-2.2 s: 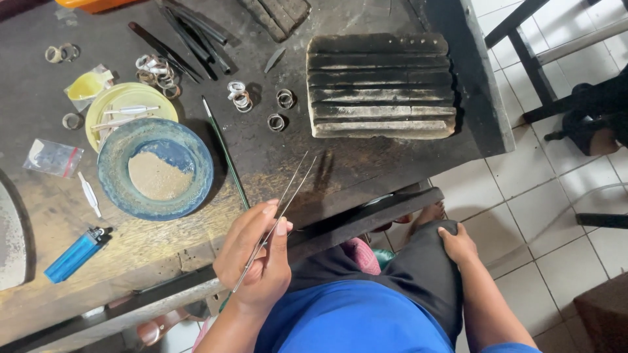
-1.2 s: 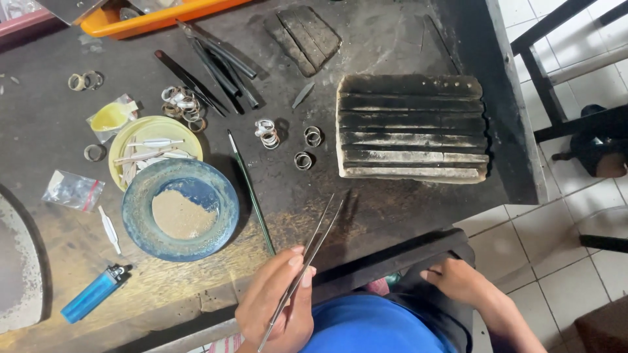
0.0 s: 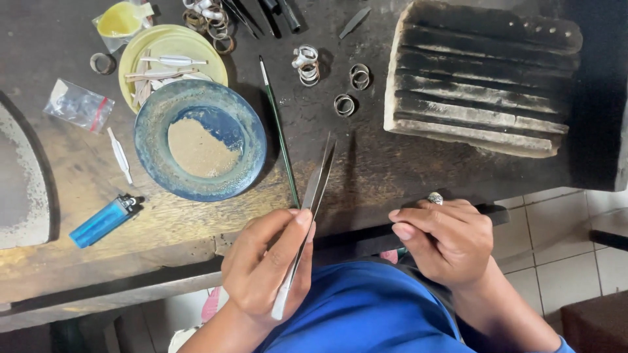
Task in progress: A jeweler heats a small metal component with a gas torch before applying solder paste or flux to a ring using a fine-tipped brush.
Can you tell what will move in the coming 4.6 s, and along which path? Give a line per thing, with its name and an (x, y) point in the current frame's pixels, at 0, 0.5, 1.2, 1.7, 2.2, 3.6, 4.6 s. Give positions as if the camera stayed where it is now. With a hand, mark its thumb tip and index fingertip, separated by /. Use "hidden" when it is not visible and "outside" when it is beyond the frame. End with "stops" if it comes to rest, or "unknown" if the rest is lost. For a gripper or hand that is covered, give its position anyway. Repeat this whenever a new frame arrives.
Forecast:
long metal tweezers: (305, 226) (357, 229) (376, 214) (403, 197) (384, 171) (362, 161) (362, 161)
left hand: (308, 225)/(308, 215) (352, 255)/(357, 223) (362, 258)/(366, 225) (322, 256)/(323, 248) (318, 258)/(321, 247) (292, 284)/(294, 275) (271, 325)/(274, 315)
right hand: (401, 222)/(396, 218) (363, 281)/(360, 240) (363, 252)/(357, 246) (409, 215)/(403, 203) (391, 189)/(394, 165) (404, 211)/(405, 221) (375, 295)/(373, 312)

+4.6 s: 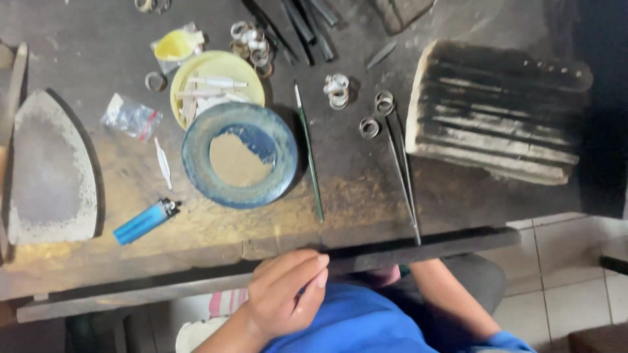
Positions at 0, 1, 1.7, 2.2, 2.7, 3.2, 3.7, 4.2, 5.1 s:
silver ring: (370, 127) (370, 127) (339, 137) (314, 145) (284, 134) (272, 126) (257, 115) (248, 109) (200, 97)
green fine-tipped brush: (310, 152) (310, 152) (310, 152) (310, 152) (310, 152) (310, 152) (310, 152) (326, 127) (312, 49)
left hand: (323, 271)/(324, 263) (216, 104)/(217, 91) (112, 58)/(113, 40) (284, 140)/(286, 112) (275, 126)/(279, 118) (261, 117)/(260, 111) (245, 107)/(242, 102) (237, 100)/(233, 99) (189, 91)/(181, 85)
right hand: (397, 263)/(395, 280) (410, 150)/(406, 138) (361, 105)/(351, 100) (320, 148)/(329, 84) (379, 148)/(391, 128) (406, 137)/(405, 124) (310, 156)/(315, 138) (341, 157)/(334, 122) (327, 44)/(301, 40)

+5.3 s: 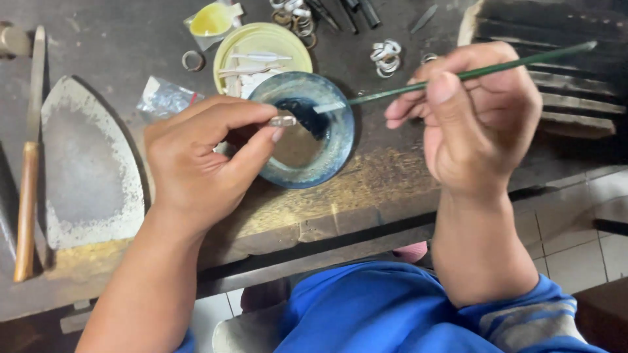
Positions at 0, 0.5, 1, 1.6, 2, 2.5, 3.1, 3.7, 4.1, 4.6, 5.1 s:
silver ring: (283, 122) (279, 113) (273, 115) (265, 114) (263, 114) (261, 106) (259, 102) (257, 103) (252, 93) stops
green fine-tipped brush: (456, 77) (405, 95) (425, 139) (415, 61) (378, 83) (413, 100) (393, 51) (399, 43) (384, 52) stops
left hand: (275, 119)/(271, 116) (267, 114)/(269, 107) (266, 119)/(266, 112) (255, 113)/(258, 104) (252, 110)/(258, 103) (262, 108)/(257, 100) (258, 105)/(253, 94) (254, 102)/(253, 95) (245, 97)/(244, 87) stops
right hand: (431, 76)/(431, 77) (377, 90)/(383, 98) (387, 129)/(387, 147) (382, 60)/(387, 72) (345, 94)/(348, 105) (365, 109)/(368, 117) (352, 57)/(361, 65) (343, 57)/(347, 65) (341, 55)/(349, 62) (336, 55)/(342, 62) (336, 55)/(341, 63)

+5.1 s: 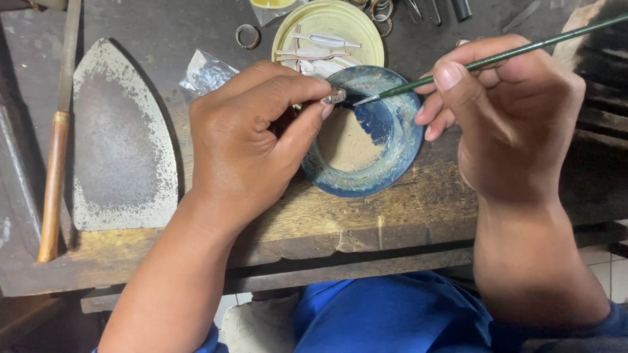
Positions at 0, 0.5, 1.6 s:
silver ring: (334, 98) (335, 107) (344, 122)
green fine-tipped brush: (491, 60) (497, 60) (534, 97)
left hand: (321, 98)/(328, 90) (324, 101)/(332, 92) (335, 115)/(339, 109)
right hand: (438, 61)/(437, 69) (443, 61)/(440, 70) (508, 92)/(495, 91)

